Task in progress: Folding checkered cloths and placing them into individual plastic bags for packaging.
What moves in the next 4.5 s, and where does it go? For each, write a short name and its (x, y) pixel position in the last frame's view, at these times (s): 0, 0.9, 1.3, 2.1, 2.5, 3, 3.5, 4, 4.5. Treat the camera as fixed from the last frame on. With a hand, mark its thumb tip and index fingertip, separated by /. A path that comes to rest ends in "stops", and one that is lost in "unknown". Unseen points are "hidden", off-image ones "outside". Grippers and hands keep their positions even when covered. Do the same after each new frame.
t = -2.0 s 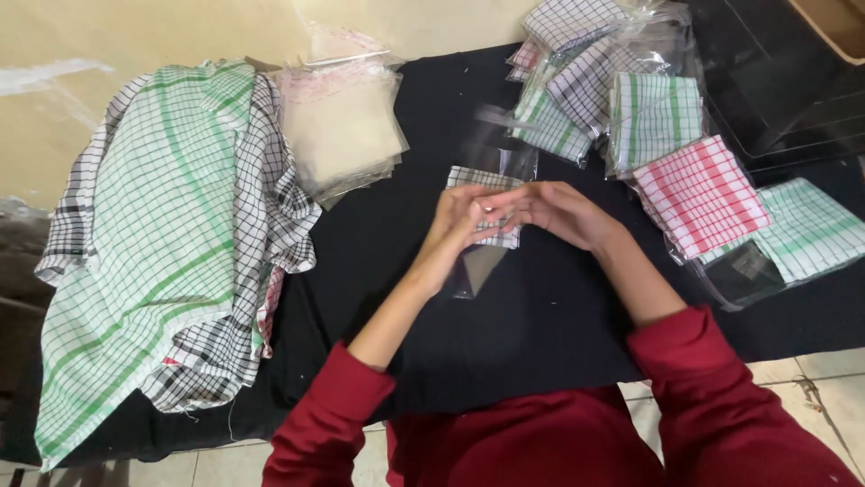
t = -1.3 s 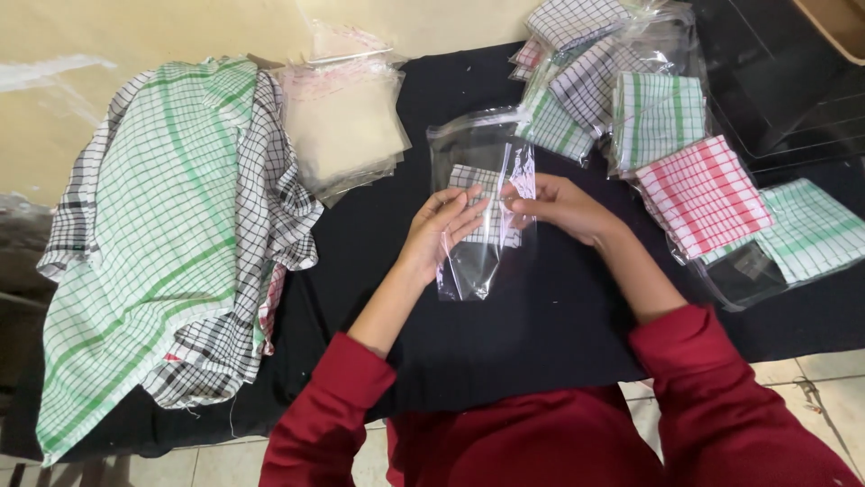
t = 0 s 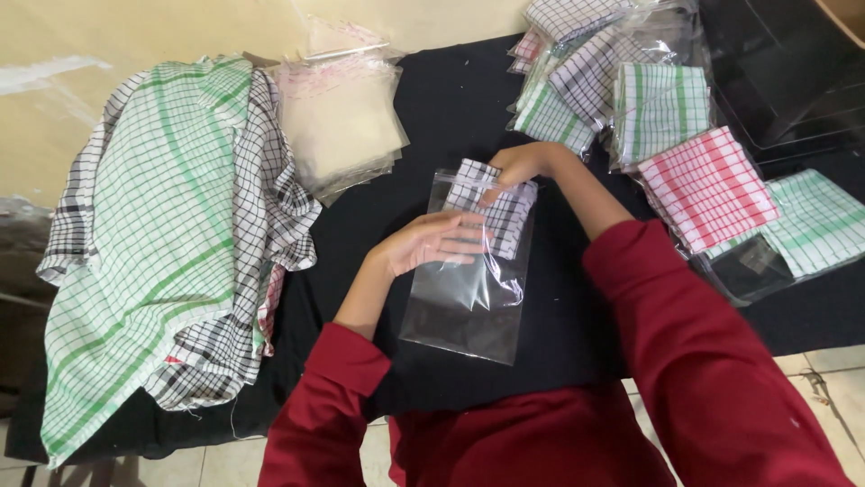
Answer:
clear plastic bag: (470, 268) (481, 257) (479, 256) (481, 250) (479, 268) (485, 264) (482, 243) (480, 240) (478, 222)
folded black-and-white checkered cloth: (489, 207) (516, 111) (497, 128) (497, 170) (497, 194) (495, 205) (481, 214) (480, 236) (478, 247)
left hand: (462, 217)/(486, 222) (471, 222)/(484, 215) (472, 225)/(485, 216) (466, 216)/(468, 205) (473, 223)/(478, 207) (463, 213)/(474, 207) (467, 208)/(466, 194) (465, 201)/(466, 188) (453, 189)/(459, 167)
right hand: (474, 216)/(479, 195) (512, 101)/(508, 82) (492, 126)/(486, 103) (482, 168)/(490, 154) (479, 198)/(481, 185) (473, 207)/(471, 191) (469, 192)/(457, 171) (456, 190)/(464, 186) (440, 214)/(462, 207)

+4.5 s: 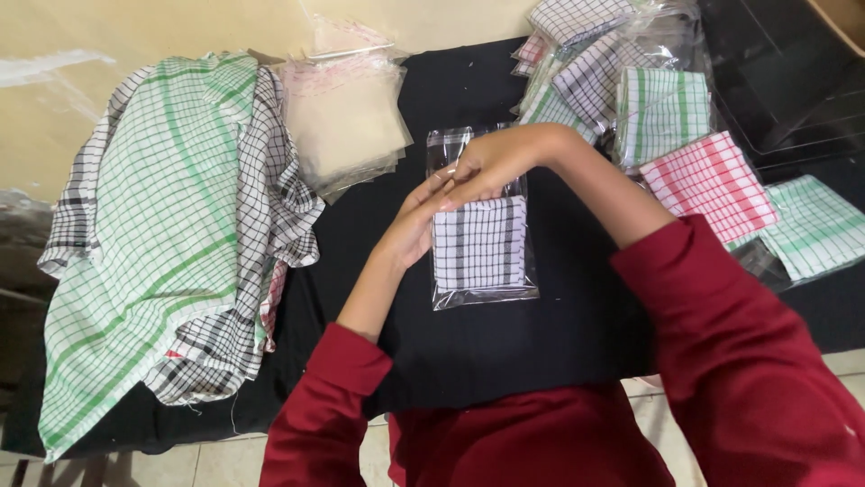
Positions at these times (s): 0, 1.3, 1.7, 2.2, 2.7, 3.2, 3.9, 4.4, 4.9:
clear plastic bag: (480, 219) (454, 181) (464, 176) (464, 193) (444, 200) (445, 202) (462, 207) (463, 188) (695, 75)
folded black-and-white checkered cloth: (480, 243) (459, 211) (466, 209) (466, 225) (447, 220) (449, 223) (453, 224) (464, 212) (681, 114)
left hand: (455, 186)/(461, 165) (436, 170)/(440, 167) (427, 170)/(426, 170) (431, 172)/(415, 177) (442, 207)/(417, 177) (444, 210)/(421, 184) (405, 191)/(396, 184) (432, 197)/(425, 193) (451, 211)/(455, 197)
right hand: (443, 210)/(465, 204) (469, 152)/(478, 142) (481, 157)/(483, 145) (489, 157)/(490, 163) (445, 208)/(456, 173) (446, 211)/(457, 182) (502, 180)/(503, 172) (493, 191)/(506, 175) (748, 79)/(786, 43)

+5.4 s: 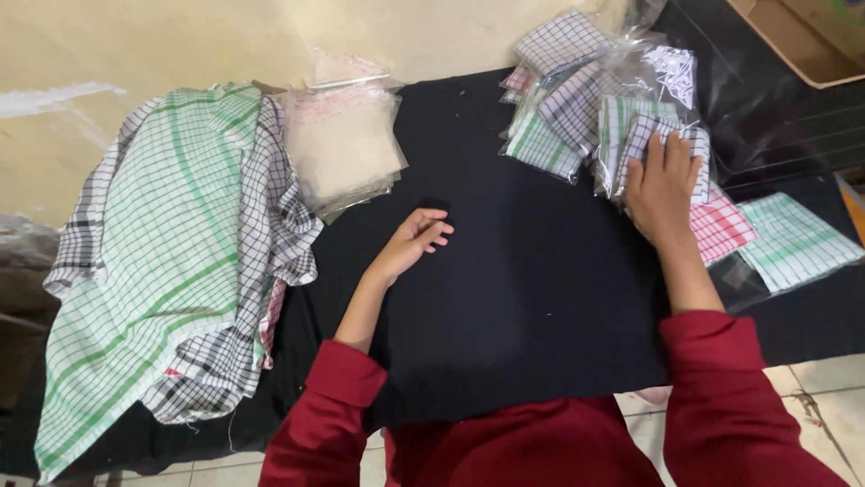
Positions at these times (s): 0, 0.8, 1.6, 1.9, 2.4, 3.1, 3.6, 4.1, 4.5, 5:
green-and-white checkered cloth: (165, 257) (165, 257) (160, 261) (195, 265) (320, 234) (319, 237) (404, 228) (419, 225) (425, 224) (442, 216)
green-and-white checkered cloth: hidden hidden hidden (212, 108) (259, 103) (254, 101) (234, 157) (172, 217) stops
loose black-and-white checkered cloth: (88, 223) (88, 223) (88, 223) (120, 209) (219, 214) (168, 209) (160, 209) (176, 137) stops
left hand: (441, 224)/(445, 215) (221, 239)/(199, 239) (196, 232)/(197, 236) (263, 191)/(259, 202) (420, 199)/(414, 205) (191, 229)/(170, 233) (211, 214)/(175, 226) (101, 294)/(84, 300) (190, 218)/(173, 181) (274, 214)/(238, 202)
right hand: (631, 160)/(656, 135) (520, 224)/(516, 214) (517, 223)/(516, 214) (504, 225)/(506, 212) (415, 238)/(406, 222) (444, 211)/(443, 213) (547, 197)/(551, 202) (569, 192)/(569, 194) (501, 185)/(505, 174) (409, 319)/(404, 292)

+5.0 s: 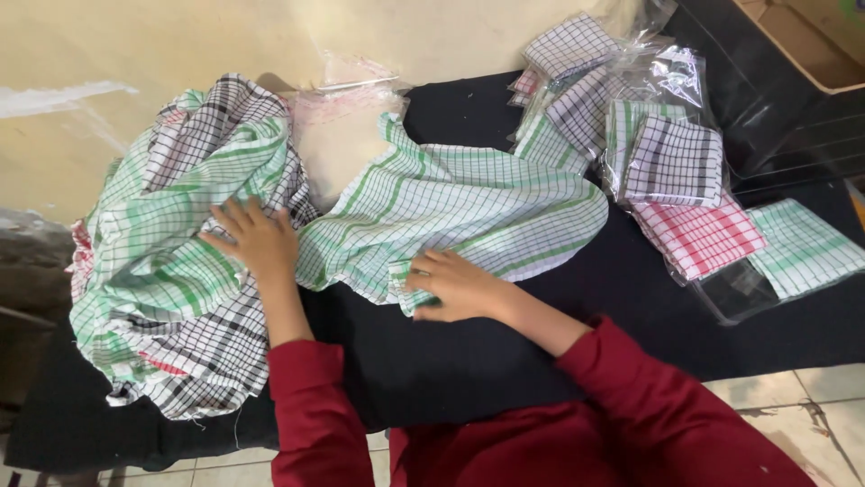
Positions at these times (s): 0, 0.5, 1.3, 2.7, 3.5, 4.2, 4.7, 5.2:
green-and-white checkered cloth: (453, 216) (455, 220) (450, 293) (456, 285) (451, 280) (447, 264) stops
left hand: (285, 212)/(251, 199) (337, 229)/(305, 221) (304, 394)/(290, 378) (321, 157)/(309, 164) (302, 158)/(293, 157) (380, 196)/(361, 173) (358, 278)/(336, 247) (348, 367)/(320, 325)
right hand: (417, 319)/(413, 292) (418, 320)/(416, 303) (628, 366)/(628, 377) (519, 159)/(520, 156) (560, 121)/(561, 121) (478, 188)/(471, 166) (559, 253)/(565, 219) (590, 337)/(591, 282)

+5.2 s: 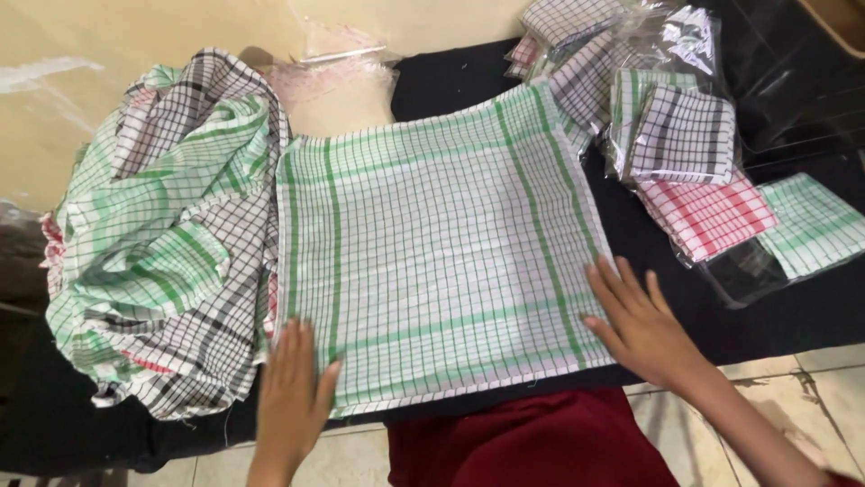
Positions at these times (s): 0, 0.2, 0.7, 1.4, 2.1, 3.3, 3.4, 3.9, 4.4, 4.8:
left hand: (336, 364)/(305, 322) (346, 358)/(318, 322) (447, 329)/(407, 291) (472, 286)/(445, 252) (355, 276)/(318, 253) (425, 179)/(410, 155) (408, 173)/(395, 151) (330, 179)/(307, 162) (305, 172)/(293, 157) (301, 171)/(296, 156)
right hand: (587, 324)/(587, 267) (576, 318)/(584, 267) (467, 335)/(466, 283) (459, 285)/(453, 238) (534, 235)/(547, 199) (423, 190)/(416, 159) (440, 173)/(435, 144) (490, 148)/(483, 117) (527, 110)/(518, 88) (554, 111)/(531, 91)

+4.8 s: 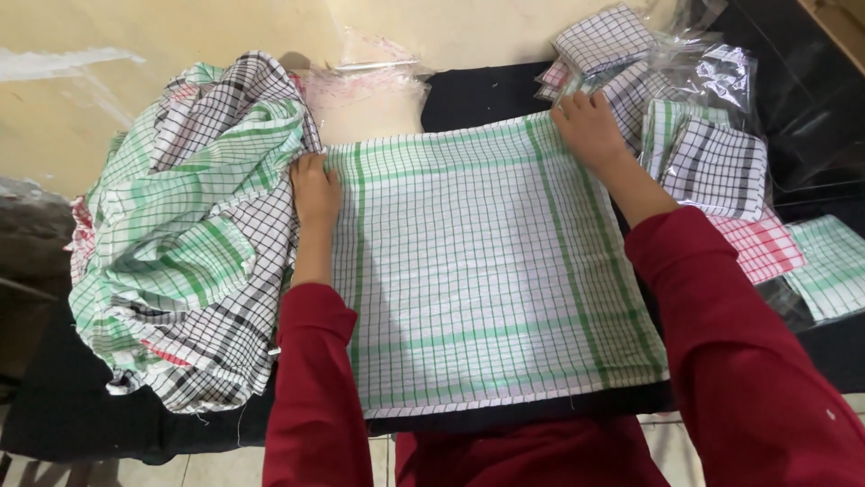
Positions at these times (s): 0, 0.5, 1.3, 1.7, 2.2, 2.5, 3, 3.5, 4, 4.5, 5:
green-and-white checkered cloth: (473, 264) (476, 267) (472, 282) (478, 312) (477, 319) (476, 321) (479, 324) (479, 324) (479, 324) (481, 315) (495, 304)
left hand: (328, 172)/(325, 157) (315, 178)/(324, 153) (289, 272)/(301, 260) (296, 383)/(308, 367) (290, 419)/(314, 395) (283, 428)/(311, 396) (355, 367)/(356, 347) (423, 305)/(396, 259) (342, 285)/(328, 264) (335, 259)/(326, 253) (493, 318)/(477, 265)
right hand: (580, 133)/(559, 112) (578, 121)/(569, 115) (637, 255)/(635, 251) (668, 366)/(649, 352) (679, 379)/(665, 374) (681, 388)/(670, 385) (622, 329)/(606, 313) (522, 303)/(520, 256) (607, 256)/(608, 225) (626, 229)/(632, 220) (512, 322)/(507, 270)

